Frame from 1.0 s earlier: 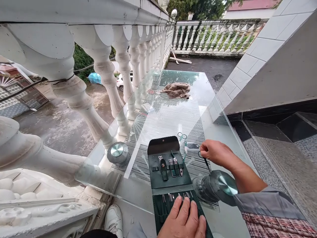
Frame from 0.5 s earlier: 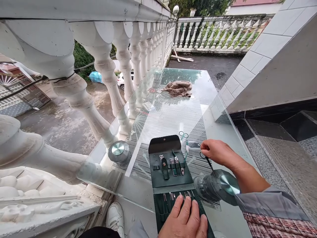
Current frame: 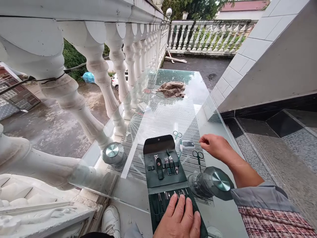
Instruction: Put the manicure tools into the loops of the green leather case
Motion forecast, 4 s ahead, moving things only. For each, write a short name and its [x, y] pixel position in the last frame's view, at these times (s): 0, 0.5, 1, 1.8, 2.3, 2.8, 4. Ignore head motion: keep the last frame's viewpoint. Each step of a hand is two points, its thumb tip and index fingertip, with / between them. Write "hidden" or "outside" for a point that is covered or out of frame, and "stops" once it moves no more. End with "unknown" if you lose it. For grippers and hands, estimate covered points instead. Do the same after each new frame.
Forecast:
dark green manicure scissors: [199, 158] [213, 154] [233, 152] [174, 143] [164, 146] [161, 153] [164, 160]
right hand: [201, 146]/[201, 148] [215, 150]/[218, 146] [238, 151]/[238, 151] [174, 138]/[171, 137] [162, 144]/[160, 144] [162, 148]/[159, 150] [165, 148]/[160, 150]

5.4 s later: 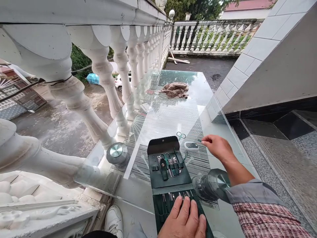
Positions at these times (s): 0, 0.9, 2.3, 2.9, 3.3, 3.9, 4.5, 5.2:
small green-handled nail file: [201, 141] [239, 132] [155, 161] stops
right hand: [203, 142]/[202, 143] [236, 133]/[234, 126] [154, 153]/[152, 151] [155, 153]/[152, 153] [157, 152]/[153, 154] stops

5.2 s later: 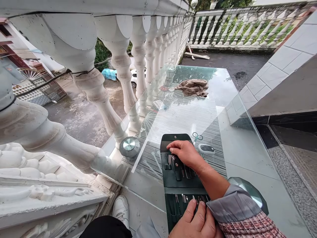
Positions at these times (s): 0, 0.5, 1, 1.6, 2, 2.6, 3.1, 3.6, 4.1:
small green-handled nail file: [170, 159] [170, 161] [170, 168] stops
slim teal-handled scissors: [197, 138] [197, 138] [197, 138] [197, 138] [199, 138] [201, 140] [227, 147] [241, 150] [287, 149]
right hand: [171, 149]/[167, 150] [172, 151]/[168, 154] [166, 154]/[168, 164] [178, 141]/[174, 145] [185, 143]/[182, 142] [203, 138]/[199, 137] [226, 141]/[227, 146] [241, 149]/[247, 150] [283, 146]/[277, 146]

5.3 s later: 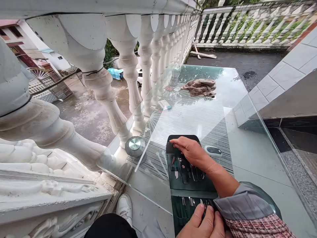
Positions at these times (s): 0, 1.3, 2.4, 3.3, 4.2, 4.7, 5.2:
slim teal-handled scissors: [173, 146] [170, 149] [171, 160] [173, 165] stops
right hand: [176, 144]/[169, 144] [171, 148]/[166, 150] [174, 153]/[166, 154] [223, 143]/[214, 133] [220, 167]/[214, 157] [210, 164]/[203, 162] [210, 175]/[203, 175]

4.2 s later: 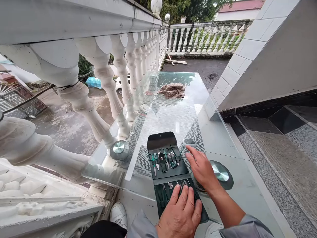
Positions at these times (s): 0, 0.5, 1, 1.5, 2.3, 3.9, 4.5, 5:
green leather manicure case: [171, 178] [171, 178] [171, 178] [171, 178] [171, 178] [171, 178] [170, 176] [167, 171]
right hand: [187, 153]/[184, 147] [181, 153]/[176, 153] [180, 161]/[177, 163] [181, 169]/[174, 165] [178, 170]/[172, 165] [238, 156]/[232, 160] [228, 157]/[226, 173] [199, 191]/[197, 194]

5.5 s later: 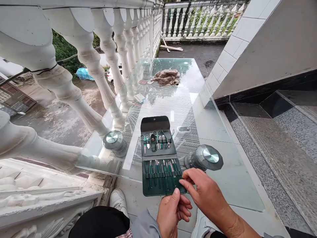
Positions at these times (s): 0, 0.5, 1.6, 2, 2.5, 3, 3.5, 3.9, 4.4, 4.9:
thin green-handled manicure pick: [178, 170] [178, 171] [180, 173] [181, 186] [186, 195] [187, 195] [203, 172] [207, 163] hidden hidden
left hand: [176, 187]/[188, 204] [178, 188]/[190, 203] [179, 188]/[187, 206] [179, 189]/[189, 205] [176, 187]/[189, 202] [176, 187]/[188, 202] [185, 194]/[185, 199] [182, 196]/[181, 198] [174, 190]/[178, 198] [175, 192]/[177, 198]
right hand: [184, 179]/[186, 185] [181, 178]/[186, 187] [186, 180]/[186, 188] [186, 186]/[191, 198] [191, 194]/[194, 206] [189, 197]/[195, 211] [206, 176]/[212, 190] [208, 165]/[215, 177] [181, 178]/[191, 190] [182, 180]/[190, 189]

